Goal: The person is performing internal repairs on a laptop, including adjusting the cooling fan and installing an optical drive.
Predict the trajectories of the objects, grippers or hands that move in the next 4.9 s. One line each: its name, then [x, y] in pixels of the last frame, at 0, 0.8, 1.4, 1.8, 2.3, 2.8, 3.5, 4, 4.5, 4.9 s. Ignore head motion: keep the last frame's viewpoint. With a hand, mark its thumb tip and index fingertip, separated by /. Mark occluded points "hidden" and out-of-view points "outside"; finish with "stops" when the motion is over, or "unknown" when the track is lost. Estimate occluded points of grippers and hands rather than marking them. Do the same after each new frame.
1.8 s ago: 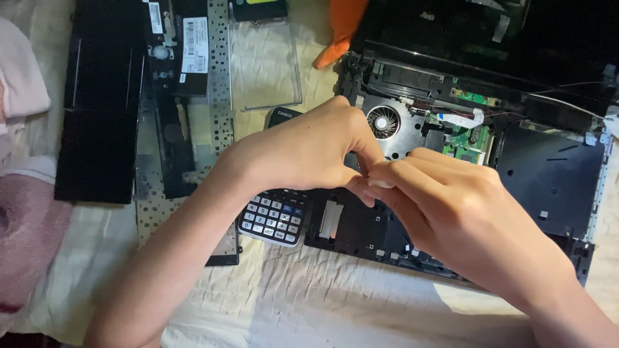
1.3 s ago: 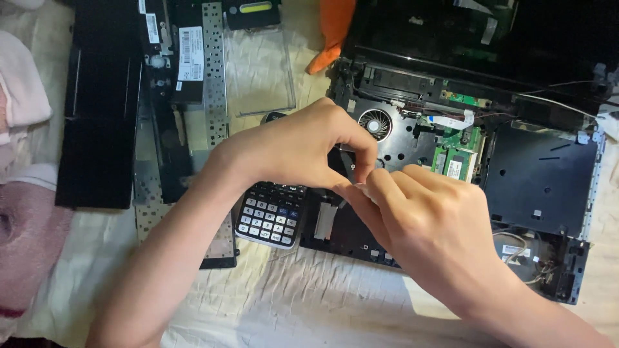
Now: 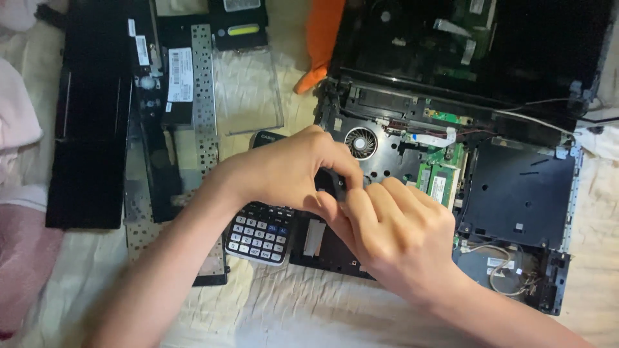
left hand: [348, 216]/[349, 210] [336, 222]/[357, 212] [353, 214]/[354, 216] [362, 213]/[372, 214] [353, 211]/[363, 215] [348, 213]/[362, 206] [347, 210]/[368, 210] [347, 208]/[355, 204] [332, 232]/[366, 197] [328, 196]/[364, 178]
right hand: [321, 203]/[366, 219] [341, 210]/[371, 234] [320, 226]/[374, 231] [372, 198]/[386, 219] [331, 211]/[368, 207] [343, 208]/[361, 218] [365, 209]/[373, 229] [367, 200]/[364, 225] [373, 215]/[369, 228] [369, 219]/[356, 220]

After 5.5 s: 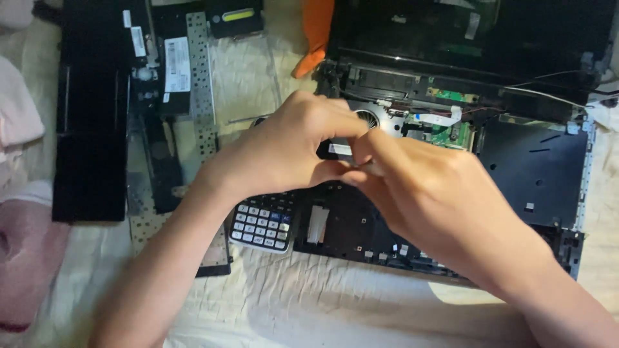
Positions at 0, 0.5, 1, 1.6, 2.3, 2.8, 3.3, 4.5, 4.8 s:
white precision screwdriver: [372, 169] [362, 161] [357, 165] hidden hidden [353, 172] hidden hidden hidden
left hand: [373, 179]/[353, 167] [349, 169]/[353, 167] [342, 172]/[348, 169] [366, 186]/[359, 163] [346, 180]/[348, 193] [353, 183]/[354, 179] [351, 175]/[379, 169] [352, 177]/[358, 176] [348, 179]/[362, 179]
right hand: [361, 176]/[374, 169] [350, 172]/[363, 164] [351, 172]/[358, 166] [335, 159]/[361, 145] [350, 171]/[369, 183] [326, 177]/[373, 173] [341, 168]/[377, 177] [338, 163]/[376, 178] [354, 178]/[355, 175]

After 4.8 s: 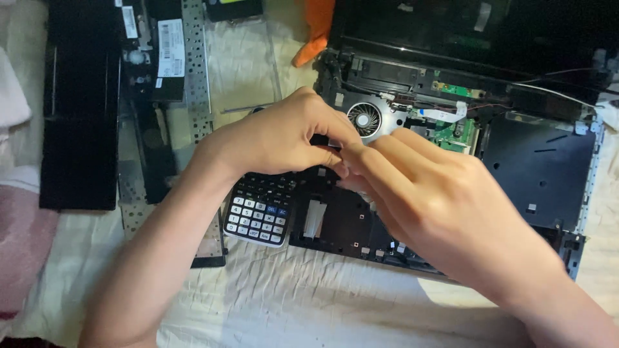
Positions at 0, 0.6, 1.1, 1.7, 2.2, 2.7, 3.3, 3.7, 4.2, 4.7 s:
white precision screwdriver: hidden hidden hidden hidden hidden hidden hidden [599, 142] [561, 195] [547, 190]
left hand: [348, 171]/[363, 172] [362, 162]/[355, 171] [337, 165]/[375, 149] [354, 174]/[349, 161] [311, 107]/[365, 106] [310, 114]/[368, 108] [330, 123]/[368, 126] [368, 126]/[372, 132] [382, 138]/[379, 138] [477, 265]/[484, 255]
right hand: [355, 170]/[357, 168] [336, 155]/[382, 178] [376, 171]/[376, 192] [336, 163]/[348, 156] [383, 181]/[370, 187] [373, 189]/[361, 184] [364, 174]/[359, 173] [592, 141]/[588, 129] [536, 181]/[570, 178] [540, 180]/[542, 188]

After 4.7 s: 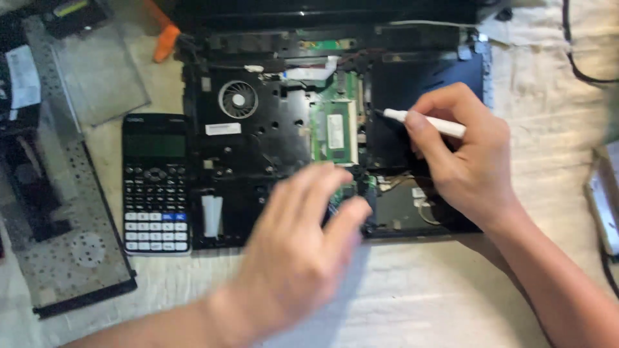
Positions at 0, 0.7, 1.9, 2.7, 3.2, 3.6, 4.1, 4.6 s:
white precision screwdriver: [422, 122] [424, 152] [427, 165] [411, 174] [401, 171] [416, 175] [411, 171] [400, 171]
left hand: [350, 219]/[357, 206] [362, 270]/[378, 227] [357, 265]/[378, 228] [361, 261]/[378, 226] [363, 262]/[379, 228] [358, 268]/[379, 231] stops
right hand: [413, 114]/[418, 122] [405, 146]/[413, 154] [412, 160]/[420, 165] [407, 171]/[404, 157] [400, 174]/[411, 173] [399, 174]/[414, 166] [401, 171]/[401, 160] [404, 173]/[402, 164]

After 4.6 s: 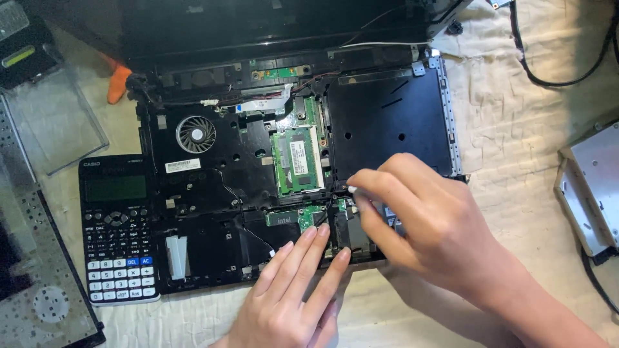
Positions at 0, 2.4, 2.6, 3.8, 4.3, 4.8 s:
white precision screwdriver: [356, 191] hidden hidden [513, 202] [488, 258] [478, 234]
silver optical drive: [594, 189] hidden hidden [374, 169] [403, 136] [340, 154]
left hand: [331, 292]/[347, 251] [326, 295]/[344, 252] [327, 296]/[344, 252] [330, 292]/[334, 270] [327, 290]/[345, 253] [329, 293]/[345, 254]

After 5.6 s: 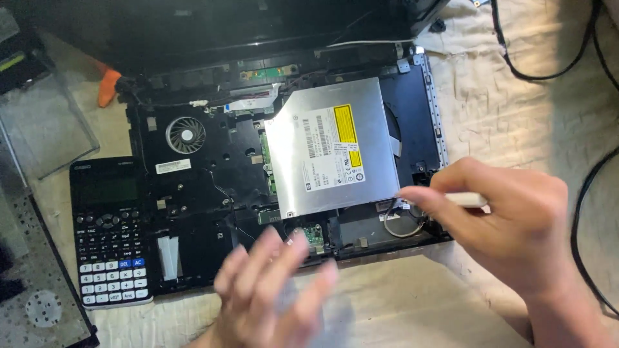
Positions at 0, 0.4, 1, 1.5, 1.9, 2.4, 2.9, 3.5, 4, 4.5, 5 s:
white precision screwdriver: [453, 199] [454, 204] [450, 200] [436, 204] [427, 199] [435, 197] [428, 194] [416, 198] [413, 207] [428, 199] [439, 186]
left hand: [329, 301]/[332, 271] [307, 268]/[320, 226] [309, 269]/[319, 227] [309, 268]/[319, 228] [307, 265]/[317, 229] [309, 267]/[318, 227] [308, 268]/[317, 228] [304, 266]/[314, 224] [306, 266]/[314, 230] [313, 278]/[331, 231] [316, 275]/[330, 227]
right hand: [411, 189]/[439, 198] [406, 193]/[437, 199] [405, 199]/[429, 190] [414, 200]/[418, 185] [415, 197]/[412, 187] [407, 193]/[412, 175] [416, 189]/[412, 172] [409, 208]/[399, 192] [392, 223]/[409, 193] [425, 204]/[420, 194] [410, 178]/[415, 166]

